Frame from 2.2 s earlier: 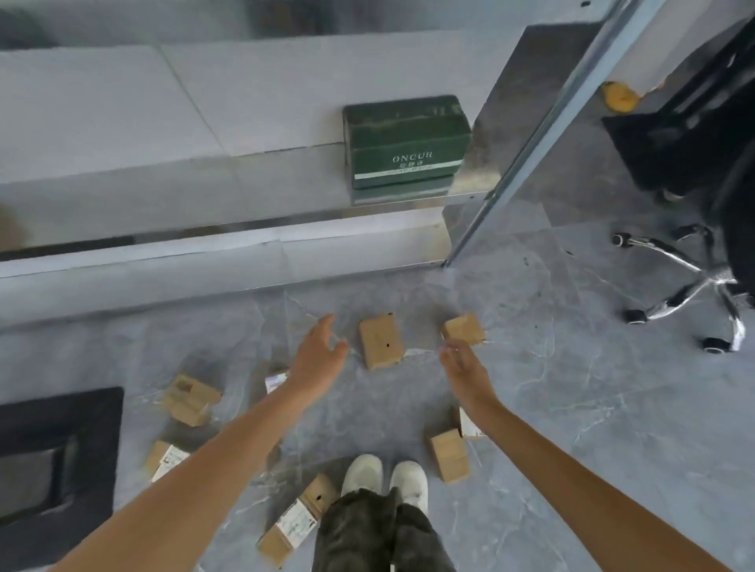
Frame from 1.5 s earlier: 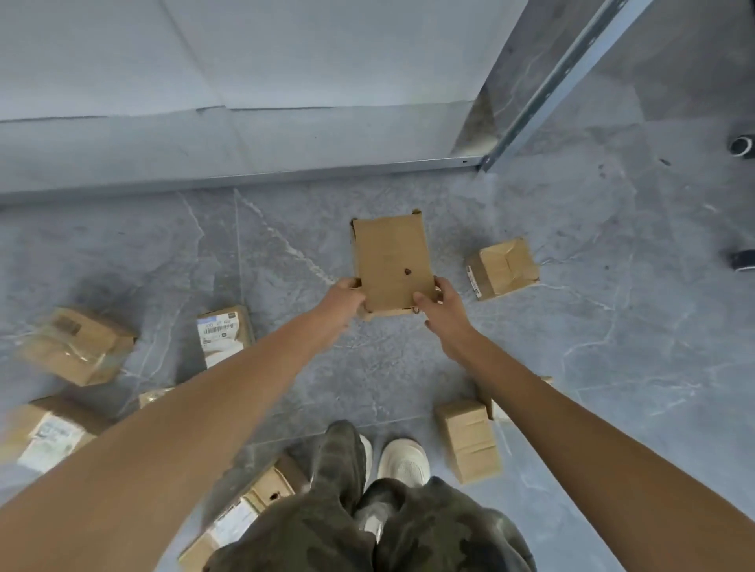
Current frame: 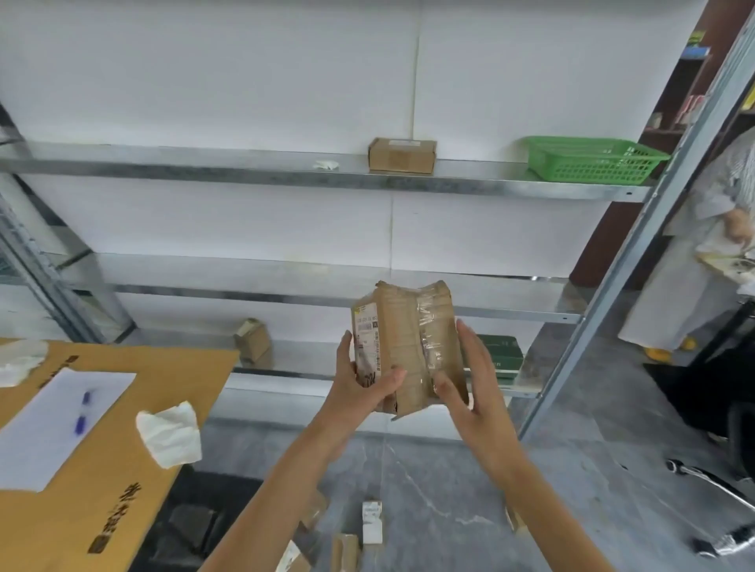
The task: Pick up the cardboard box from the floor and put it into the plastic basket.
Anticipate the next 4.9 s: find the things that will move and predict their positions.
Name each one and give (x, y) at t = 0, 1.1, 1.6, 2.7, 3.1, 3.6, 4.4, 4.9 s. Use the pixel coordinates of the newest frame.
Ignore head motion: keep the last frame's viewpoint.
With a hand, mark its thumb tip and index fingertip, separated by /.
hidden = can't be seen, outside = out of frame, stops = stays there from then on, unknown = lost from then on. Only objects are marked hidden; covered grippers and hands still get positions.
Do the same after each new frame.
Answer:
cardboard box marked 986: (408, 347) hidden hidden hidden hidden outside outside outside
left hand: (411, 371)/(361, 325) outside unknown
right hand: (440, 368)/(454, 321) outside unknown

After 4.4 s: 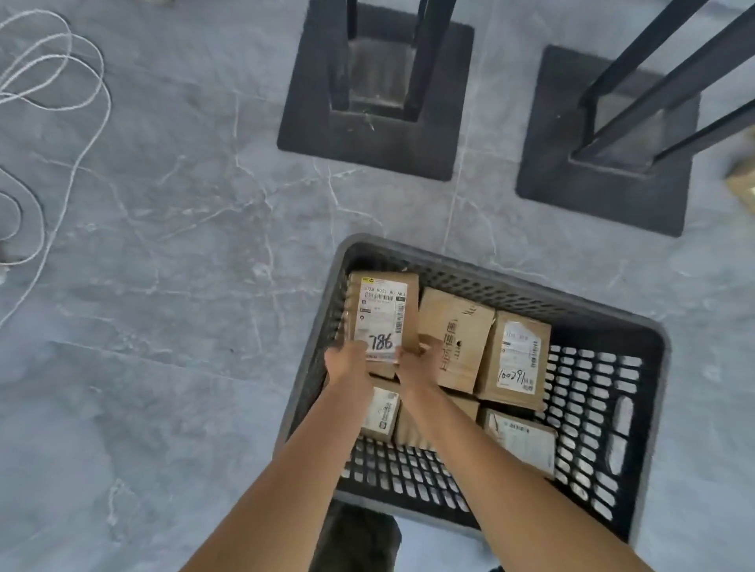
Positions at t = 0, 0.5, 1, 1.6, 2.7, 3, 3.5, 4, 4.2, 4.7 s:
left hand: (365, 354)/(356, 349) (368, 370)/(359, 349) (360, 344)/(357, 337) unknown
right hand: (394, 355)/(410, 339) (395, 367)/(411, 360) (436, 362)/(446, 331) unknown

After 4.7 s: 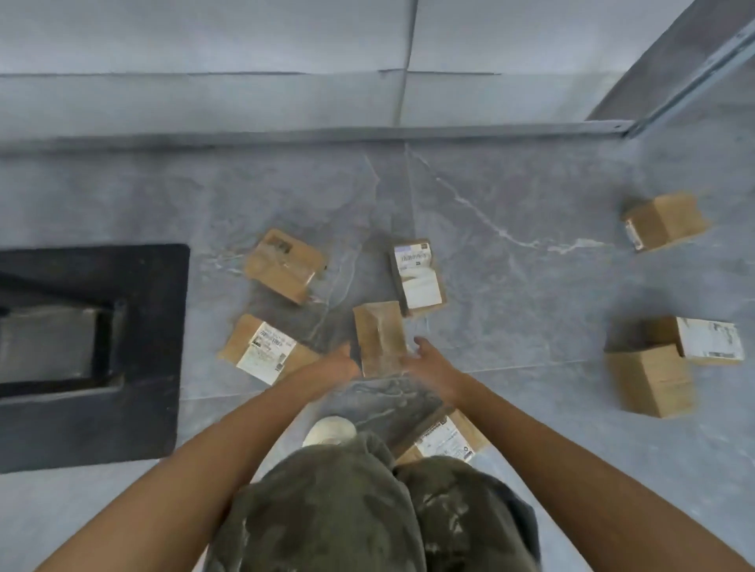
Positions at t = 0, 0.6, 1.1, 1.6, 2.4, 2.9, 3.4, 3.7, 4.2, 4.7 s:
cardboard box with black handwritten characters: (380, 339) outside hidden hidden hidden hidden hidden hidden hidden hidden

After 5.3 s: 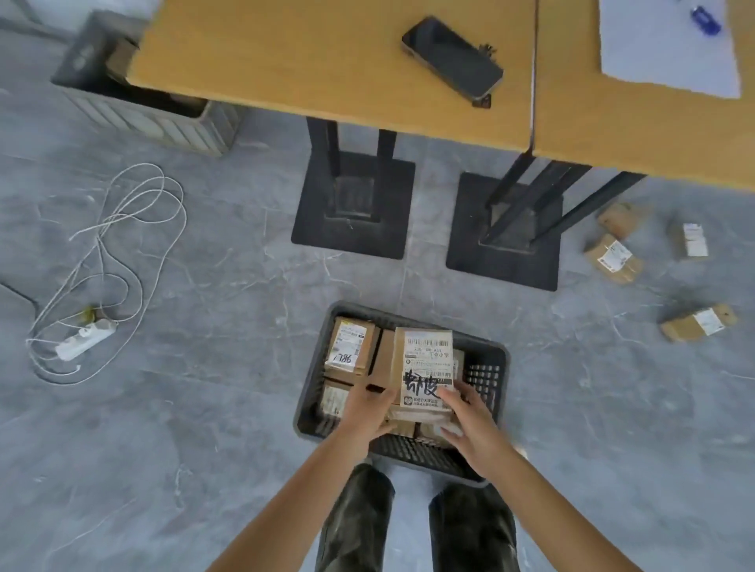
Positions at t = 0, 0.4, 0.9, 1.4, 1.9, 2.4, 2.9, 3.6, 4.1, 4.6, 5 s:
cardboard box with black handwritten characters: (423, 373) (391, 353) (387, 351) (393, 354) stops
right hand: (434, 389)/(440, 378) (394, 363)/(400, 360) (396, 359)/(412, 348) (433, 303)/(427, 298) outside unknown

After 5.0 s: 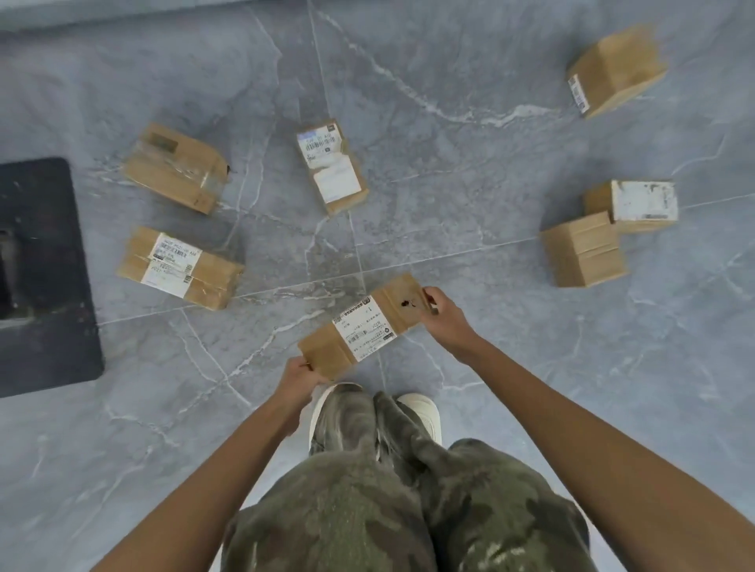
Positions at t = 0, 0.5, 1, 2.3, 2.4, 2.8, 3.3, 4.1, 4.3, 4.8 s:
long cardboard box with a hole: (363, 327) hidden hidden hidden hidden hidden hidden hidden hidden outside

